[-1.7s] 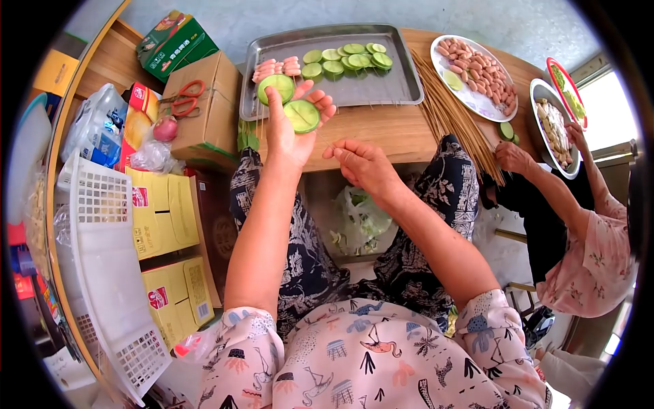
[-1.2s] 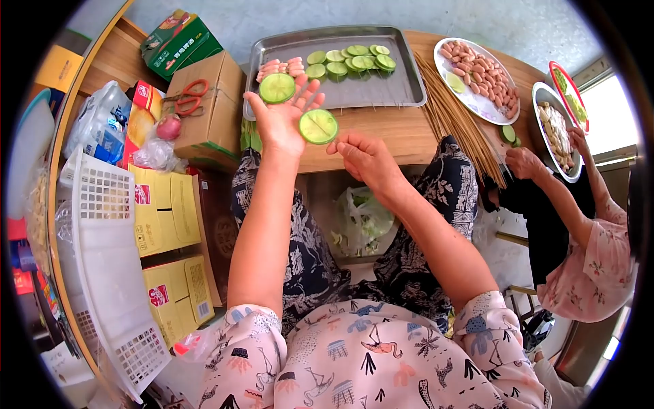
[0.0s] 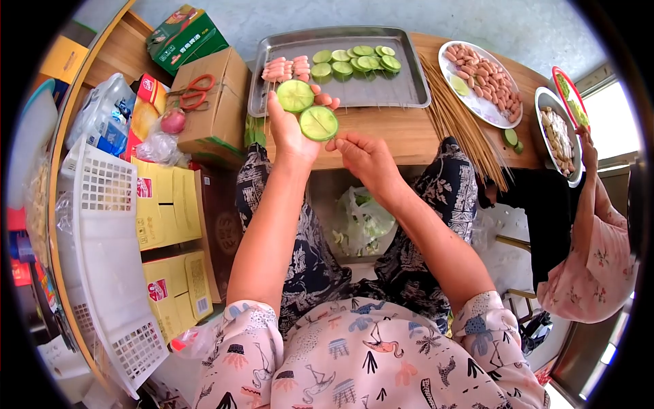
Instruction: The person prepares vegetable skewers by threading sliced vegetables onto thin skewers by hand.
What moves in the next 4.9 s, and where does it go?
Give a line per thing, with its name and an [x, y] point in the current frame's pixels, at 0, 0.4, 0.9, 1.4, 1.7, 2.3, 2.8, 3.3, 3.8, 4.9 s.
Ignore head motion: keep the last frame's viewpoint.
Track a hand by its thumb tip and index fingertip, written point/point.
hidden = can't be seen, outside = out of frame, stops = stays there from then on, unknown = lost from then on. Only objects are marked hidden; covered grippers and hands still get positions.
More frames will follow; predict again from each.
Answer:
skewer with two green zucchini slices: [308, 110] [320, 95] [299, 94] [369, 47] [384, 52] [389, 58] stops
left hand: [272, 92]/[308, 78] [279, 85]/[327, 73] [263, 87]/[297, 68] [267, 83]/[286, 80] [274, 79]/[295, 75] [287, 75]/[311, 73] [279, 80]/[291, 72] [260, 84]/[296, 81] [284, 75]/[314, 76] [311, 67]/[321, 65]
right hand: [338, 142]/[331, 154] [347, 130]/[339, 136] [342, 138]/[342, 140] [389, 78]/[387, 81] [396, 75]/[396, 77] [378, 81]/[376, 77] [443, 105]/[441, 103] [459, 170]/[457, 171] [456, 154]/[457, 155] [459, 152]/[459, 152]

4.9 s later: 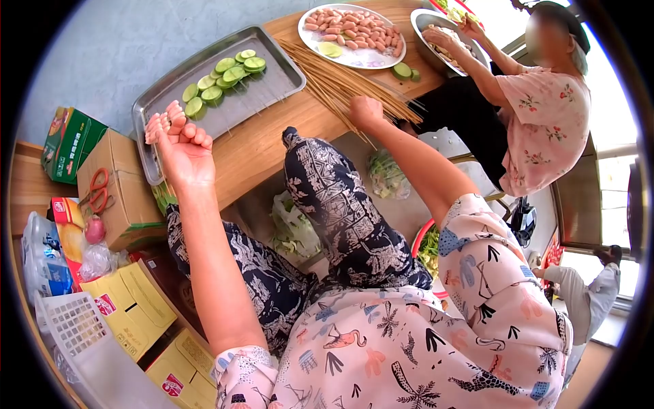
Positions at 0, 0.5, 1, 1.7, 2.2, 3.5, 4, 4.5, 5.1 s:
thin skewer: hidden [359, 122] [372, 124] [341, 48] hidden [301, 82] [224, 84] [246, 181] [253, 208]
large pale zucchini slice: [330, 49] [330, 49] [330, 49] [330, 49] [326, 48] [294, 108] [197, 130] [177, 142] [172, 156]
left hand: [168, 120]/[176, 112] [166, 121]/[185, 119] [170, 123]/[192, 123] [181, 118]/[202, 116] [188, 110]/[210, 108] [201, 112]/[228, 108] [169, 127]/[199, 104] [151, 132]/[177, 121] [148, 143]/[172, 138]
right hand: [355, 111]/[355, 111] [355, 117]/[359, 121] [389, 150]/[380, 147] [338, 53]/[344, 51] [324, 51]/[334, 40] [301, 98]/[300, 102] [233, 93]/[225, 97] [282, 210]/[263, 206] [293, 236]/[275, 233]

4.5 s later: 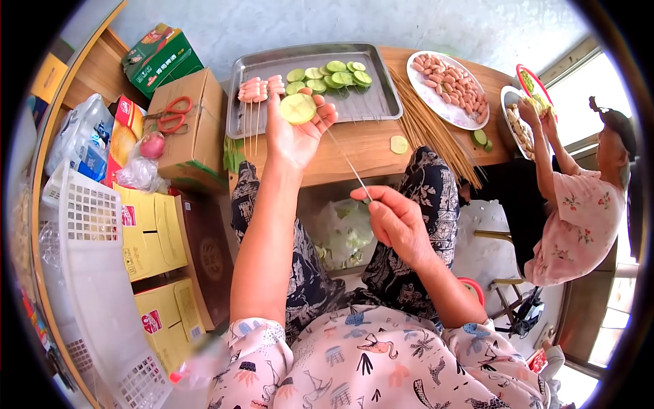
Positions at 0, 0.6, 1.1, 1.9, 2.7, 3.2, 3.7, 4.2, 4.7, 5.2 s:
thin skewer: [353, 170] [346, 195] [345, 195] [345, 199] [337, 200] [336, 196] [333, 184] [336, 179] [352, 217] [364, 219]
large pale zucchini slice: [297, 108] [287, 118] [287, 118] [289, 120] [288, 122] [291, 122] [301, 125] [316, 129] [301, 128] [302, 125]
left hand: [277, 87]/[306, 92] [270, 95]/[297, 103] [265, 96]/[298, 101] [270, 97]/[302, 105] [271, 105]/[302, 106] [271, 102]/[304, 106] [279, 106]/[318, 109] [294, 107]/[334, 114] [279, 111]/[315, 112] [277, 107]/[318, 109]
right hand: [373, 206]/[356, 196] [369, 232]/[353, 224] [368, 231]/[352, 222] [368, 232]/[351, 227] [354, 231]/[341, 223] [354, 226]/[337, 222] [347, 205]/[329, 203] [328, 171]/[329, 156] [328, 189]/[319, 165] [337, 178]/[320, 166]

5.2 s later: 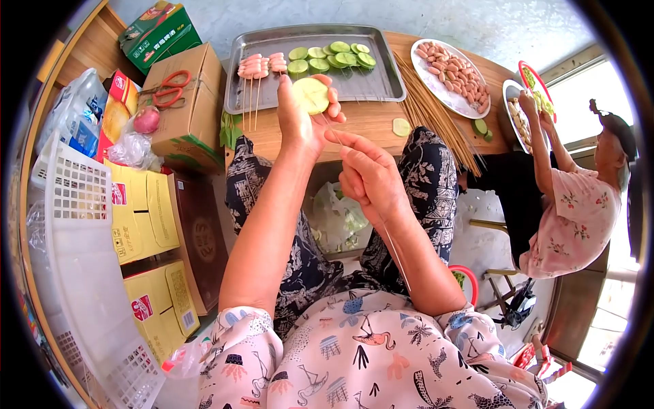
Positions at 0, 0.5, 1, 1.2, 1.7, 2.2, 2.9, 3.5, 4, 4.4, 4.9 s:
thin skewer: [372, 194] [365, 190] [356, 185] [357, 182] [353, 174] [351, 171] [352, 168] [362, 168] [371, 153] [364, 154] [351, 164]
large pale zucchini slice: [310, 96] [308, 95] [310, 98] [321, 103] [307, 98] [305, 98] [313, 95] [328, 99] [338, 78] [340, 85] [317, 97]
left hand: [283, 77]/[327, 81] [283, 76]/[328, 80] [291, 81]/[331, 82] [302, 83]/[343, 88] [283, 83]/[328, 81] [286, 83]/[324, 82] [291, 84]/[333, 86] [313, 86]/[349, 91] [289, 77]/[335, 74] [297, 74]/[327, 75] [287, 82]/[334, 77]
right hand: [346, 150]/[327, 138] [342, 149]/[324, 135] [336, 140]/[324, 136] [338, 130]/[328, 127] [346, 156]/[333, 157] [346, 154]/[330, 154] [346, 152]/[331, 154] [356, 152]/[342, 154] [371, 137]/[360, 138] [366, 141]/[351, 142] [348, 155]/[334, 158]

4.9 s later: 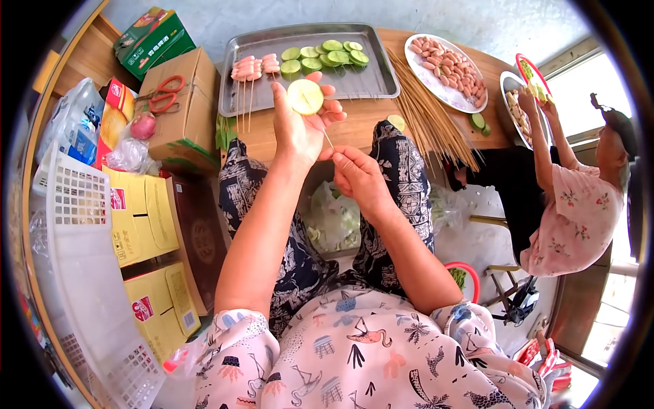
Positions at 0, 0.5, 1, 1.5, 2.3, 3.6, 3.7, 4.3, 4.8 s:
thin skewer: [340, 164] [345, 162] [346, 162] [344, 156] [344, 159] [347, 157] [347, 158] [347, 153] [355, 147]
large pale zucchini slice: [305, 97] [314, 98] [318, 100] [311, 91] [315, 99] [323, 103] [323, 103] [328, 105] [339, 113]
left hand: [273, 84]/[321, 77] [294, 85]/[329, 82] [300, 86]/[332, 84] [278, 81]/[327, 78] [298, 84]/[330, 81] [309, 90]/[340, 89] [309, 90]/[341, 90] [313, 91]/[348, 92] [324, 99]/[359, 99]
right hand: [336, 154]/[323, 158] [342, 154]/[330, 160] [342, 157]/[333, 162] [349, 148]/[335, 160] [343, 152]/[332, 158] [343, 152]/[334, 157] [344, 151]/[334, 157] [346, 149]/[338, 157] [351, 135]/[340, 144]

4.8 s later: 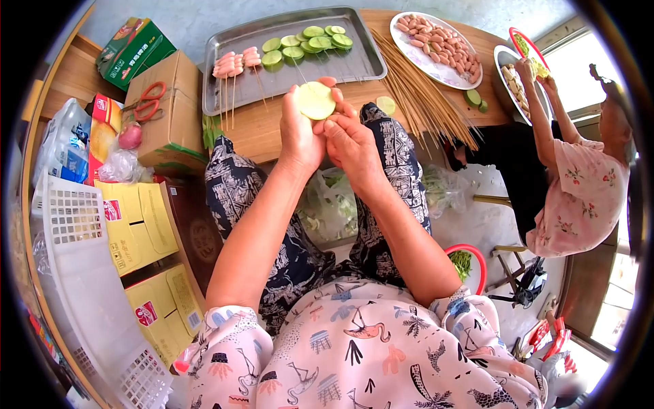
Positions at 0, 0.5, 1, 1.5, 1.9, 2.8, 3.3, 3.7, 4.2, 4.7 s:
thin skewer: [334, 134] [430, 79] [399, 117] [399, 113] [398, 108] [372, 71] [342, 151] stops
large pale zucchini slice: [315, 100] [428, 51] [385, 92] [383, 88] [381, 89] [363, 40] [324, 123] stops
small pale zucchini slice: [385, 105] [385, 105] [385, 105] [388, 103] [374, 96] [316, 73] [269, 73] [277, 72] [280, 80] [286, 81]
left hand: [297, 88]/[335, 84] [283, 74]/[315, 70] [291, 74]/[315, 73] [301, 73]/[322, 74] [301, 76]/[320, 77] [307, 76]/[319, 69] [268, 78]/[271, 69] [271, 78]/[270, 68] stops
right hand: [329, 122]/[319, 133] [430, 77]/[417, 75] [388, 113]/[394, 98] [385, 114]/[395, 99] [389, 103]/[396, 103] [369, 69]/[355, 71] [347, 154]/[330, 154] stops

